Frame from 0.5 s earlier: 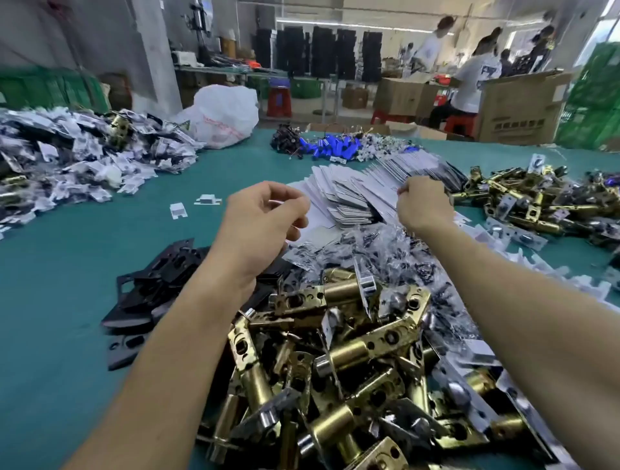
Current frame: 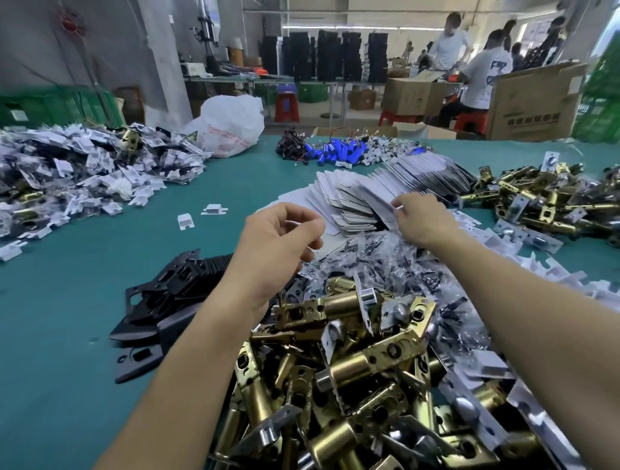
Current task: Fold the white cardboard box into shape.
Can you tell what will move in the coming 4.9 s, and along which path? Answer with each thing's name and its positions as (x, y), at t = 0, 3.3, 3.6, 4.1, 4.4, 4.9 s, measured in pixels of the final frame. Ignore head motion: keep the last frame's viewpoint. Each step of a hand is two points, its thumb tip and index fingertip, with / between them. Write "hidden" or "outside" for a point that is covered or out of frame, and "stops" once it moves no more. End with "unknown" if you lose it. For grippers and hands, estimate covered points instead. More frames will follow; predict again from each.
white cardboard box: (386, 205) (316, 231) (318, 231) (320, 165) (342, 171) (341, 181)
left hand: (319, 223)/(319, 225) (302, 147)/(359, 204) (328, 160)/(241, 132) (370, 192)/(287, 94) (371, 216)/(326, 126) (358, 236)/(333, 142)
right hand: (398, 208)/(393, 207) (334, 257)/(323, 193) (364, 254)/(337, 203) (335, 218)/(359, 130) (350, 212)/(383, 150) (350, 222)/(367, 190)

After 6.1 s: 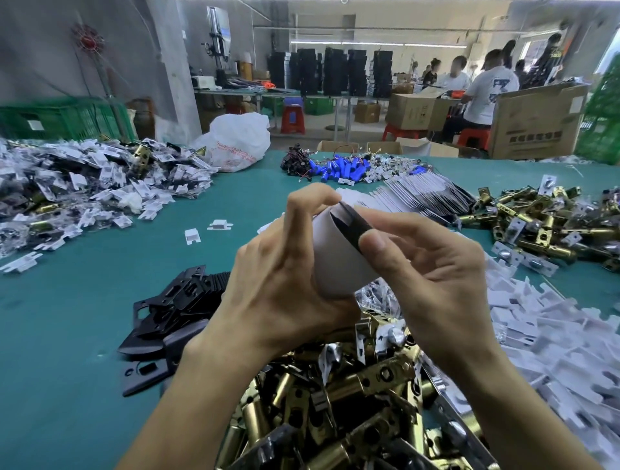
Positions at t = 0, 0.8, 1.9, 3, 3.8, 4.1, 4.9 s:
white cardboard box: (341, 252) (349, 257) (340, 255) (327, 245) (319, 245) (330, 249) (296, 239)
left hand: (361, 292)/(336, 197) (365, 307)/(350, 206) (358, 302)/(359, 203) (356, 279)/(323, 202) (357, 263)/(336, 221) (368, 278)/(338, 199) (304, 242)/(310, 205)
right hand: (360, 235)/(351, 212) (369, 235)/(377, 239) (368, 242)/(370, 240) (354, 264)/(360, 216) (342, 263)/(338, 232) (339, 259)/(352, 240) (319, 277)/(316, 220)

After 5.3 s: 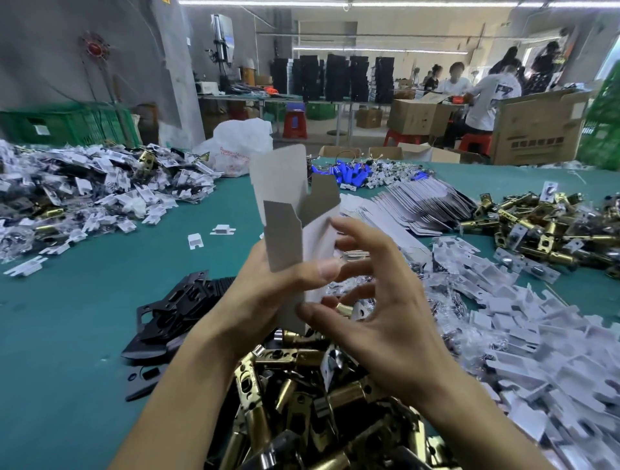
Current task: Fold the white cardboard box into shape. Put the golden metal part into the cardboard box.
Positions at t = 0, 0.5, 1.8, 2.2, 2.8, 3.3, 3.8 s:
white cardboard box: (300, 242) (275, 255) (301, 280) (295, 280) (287, 275) (280, 261) (308, 275)
golden metal door latch: (302, 336) (317, 333) (337, 179) (309, 198) hidden hidden hidden
left hand: (337, 269)/(351, 223) (297, 273)/(312, 240) (290, 311)/(324, 279) (294, 312)/(327, 279) (286, 292)/(328, 263) (279, 271)/(326, 234) (312, 292)/(349, 256)
right hand: (301, 312)/(330, 221) (358, 322)/(340, 306) (332, 170)/(366, 112) (298, 196)/(319, 148) (368, 225)/(359, 249) (496, 324)/(493, 326) (480, 291)/(476, 278)

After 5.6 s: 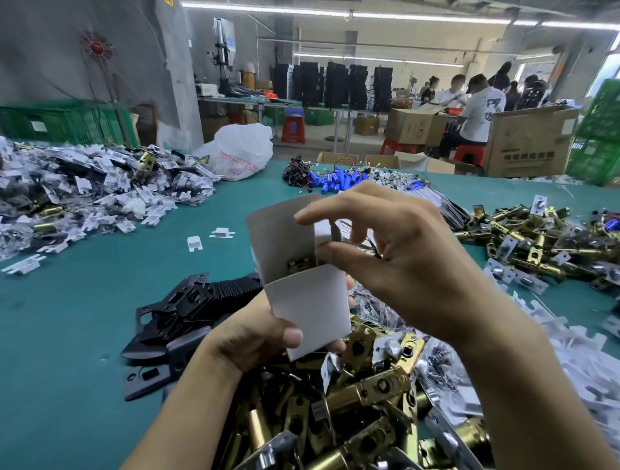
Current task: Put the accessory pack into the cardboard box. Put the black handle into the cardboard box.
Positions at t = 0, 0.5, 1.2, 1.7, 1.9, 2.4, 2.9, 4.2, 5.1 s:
white cardboard box: (305, 293) (310, 284) (214, 267) (214, 265) (215, 263) (246, 270) (292, 272) (295, 278) (299, 277)
golden metal door latch: (302, 264) (302, 255) hidden hidden hidden hidden (289, 254) hidden hidden
black metal plate: hidden hidden hidden hidden (279, 297) (311, 248) (333, 193) (298, 244) hidden
left hand: (314, 365)/(354, 294) (322, 333)/(337, 275) (177, 271)/(252, 251) (183, 268)/(255, 251) (182, 266)/(255, 248) (236, 272)/(280, 254) (292, 322)/(310, 268) (302, 323)/(315, 277) (299, 304)/(312, 273)
right hand: (319, 248)/(299, 223) (356, 233)/(321, 241) (289, 291)/(282, 285) (273, 318)/(281, 290) (275, 316)/(279, 286) (314, 254)/(316, 243) (336, 202)/(352, 176) (301, 236)/(311, 228) (298, 241)/(297, 244)

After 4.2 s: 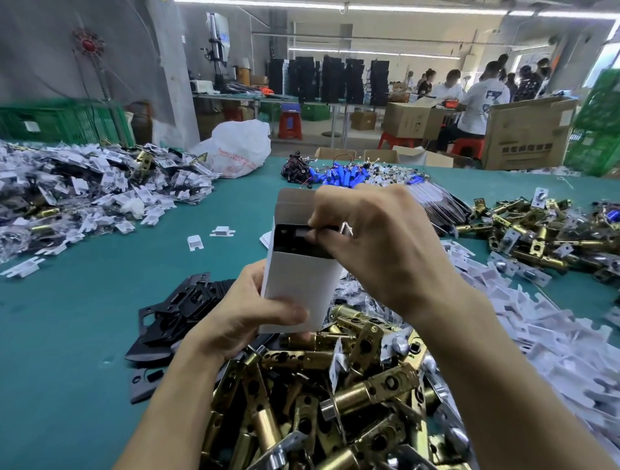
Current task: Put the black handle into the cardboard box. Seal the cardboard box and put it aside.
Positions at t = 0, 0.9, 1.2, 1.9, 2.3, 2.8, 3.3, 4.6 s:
white cardboard box: (300, 276) (304, 276) (288, 262) (288, 256) (310, 265) (307, 266) (308, 265) (357, 280)
small clear bag of screws: hidden hidden hidden (398, 284) (390, 261) (297, 224) (292, 231) hidden
left hand: (309, 322)/(320, 275) (305, 303)/(317, 271) (292, 282)/(303, 257) (307, 283)/(300, 257) (323, 293)/(318, 265) (324, 292)/(322, 264) (324, 295)/(321, 264) (355, 275)/(331, 217)
right hand: (306, 234)/(316, 226) (303, 239)/(302, 242) (398, 225)/(399, 242) (392, 294)/(395, 268) (400, 253)/(395, 255) (303, 220)/(303, 216) (306, 225)/(294, 231) (384, 263)/(372, 245)

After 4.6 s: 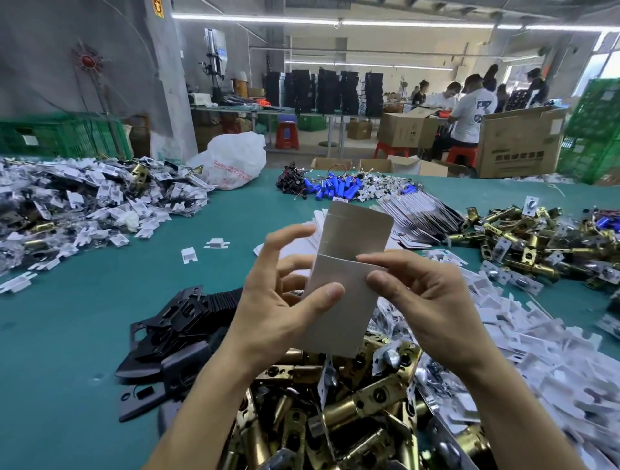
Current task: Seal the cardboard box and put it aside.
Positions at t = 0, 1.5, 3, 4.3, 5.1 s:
white cardboard box: (344, 294) (362, 304) (356, 309) (231, 239) (214, 267)
left hand: (340, 289)/(317, 232) (371, 291)/(326, 257) (351, 270)/(344, 253) (236, 243)/(232, 258) (206, 256)/(205, 259)
right hand: (371, 276)/(359, 258) (383, 253)/(382, 253) (361, 268)/(363, 262) (368, 280)/(363, 259) (361, 291)/(357, 291)

